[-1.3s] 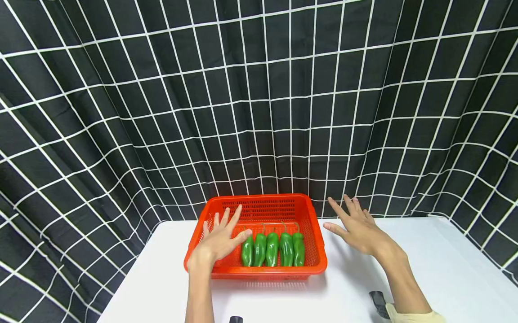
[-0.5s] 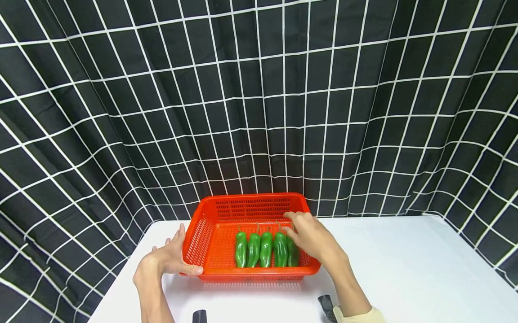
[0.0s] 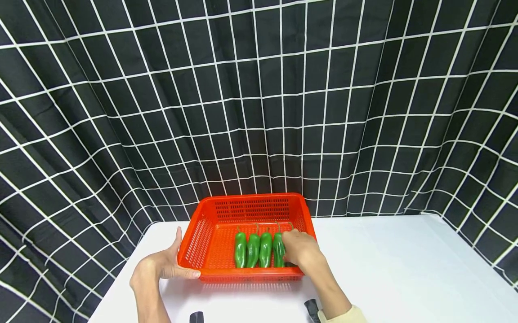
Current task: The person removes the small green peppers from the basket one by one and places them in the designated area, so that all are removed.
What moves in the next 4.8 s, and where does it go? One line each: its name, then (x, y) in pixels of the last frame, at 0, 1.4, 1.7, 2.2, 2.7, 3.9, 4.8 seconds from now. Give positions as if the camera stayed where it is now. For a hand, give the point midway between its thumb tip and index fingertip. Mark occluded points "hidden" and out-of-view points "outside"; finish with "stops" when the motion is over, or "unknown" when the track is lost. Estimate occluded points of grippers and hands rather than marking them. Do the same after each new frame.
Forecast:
small green pepper: hidden (292, 237) (293, 232) (287, 232) (292, 230) (331, 231) (321, 243)
right hand: (290, 258) (294, 257) (293, 254) (292, 242) (293, 234) (333, 232) (324, 244)

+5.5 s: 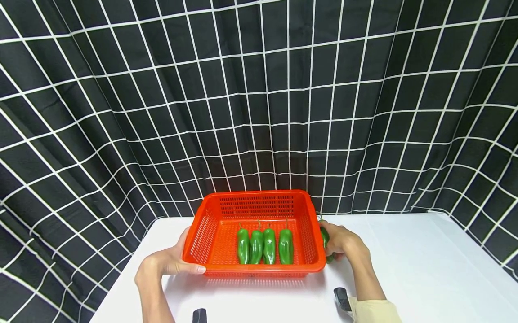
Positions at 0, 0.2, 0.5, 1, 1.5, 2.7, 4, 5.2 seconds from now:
right hand: (327, 241) (327, 241) (326, 239) (327, 239) (330, 227) (302, 222) (284, 252) (289, 258)

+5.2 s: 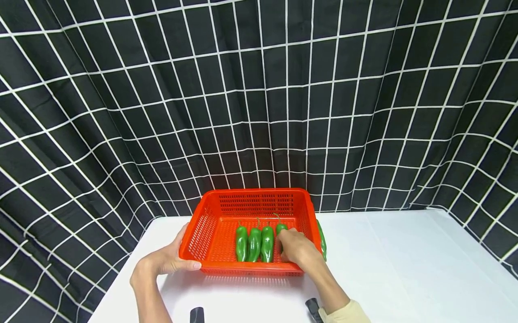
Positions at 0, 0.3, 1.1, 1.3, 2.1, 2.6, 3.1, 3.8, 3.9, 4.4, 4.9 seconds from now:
small green pepper: (282, 239) (280, 235) (282, 219) (286, 217) (303, 214) (316, 212) (335, 215) (333, 234) (333, 233) (331, 239) (330, 239)
right hand: (289, 257) (286, 251) (286, 235) (290, 232) (304, 225) (317, 221) (336, 224) (339, 242) (339, 242) (337, 244) (333, 235)

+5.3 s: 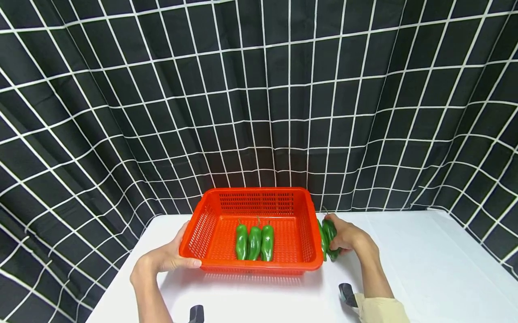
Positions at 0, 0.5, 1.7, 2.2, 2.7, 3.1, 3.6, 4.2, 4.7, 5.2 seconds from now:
right hand: (334, 235) (335, 233) (330, 213) (314, 212) (297, 219) (289, 225) (283, 231) (272, 246) (272, 255) (275, 255)

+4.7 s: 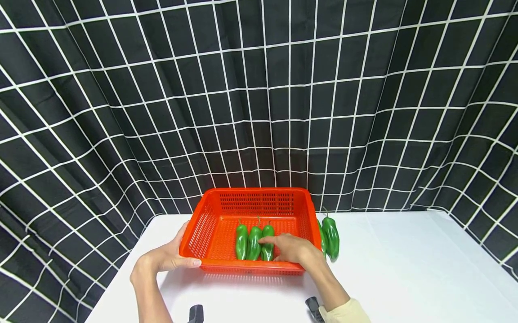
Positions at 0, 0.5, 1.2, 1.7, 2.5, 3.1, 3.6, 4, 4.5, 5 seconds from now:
small green pepper: (268, 244) (272, 244) (273, 240) (274, 238) (281, 227) (301, 216) (318, 213) (334, 213) (345, 232) (346, 238)
right hand: (272, 255) (275, 255) (278, 252) (273, 245) (280, 234) (301, 223) (318, 218) (334, 211) (349, 225) (351, 233)

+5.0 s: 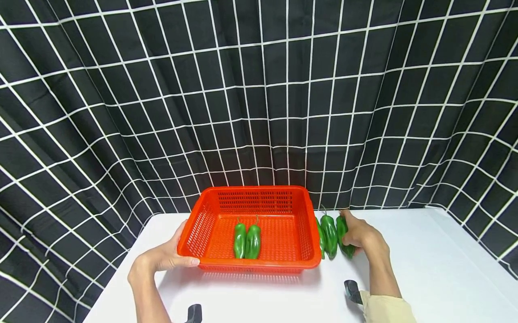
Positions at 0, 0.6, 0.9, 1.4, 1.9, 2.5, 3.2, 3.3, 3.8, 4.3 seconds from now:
right hand: (350, 230) (350, 230) (350, 226) (342, 225) (323, 222) (294, 221) (269, 235) (269, 237) (268, 247) (272, 254)

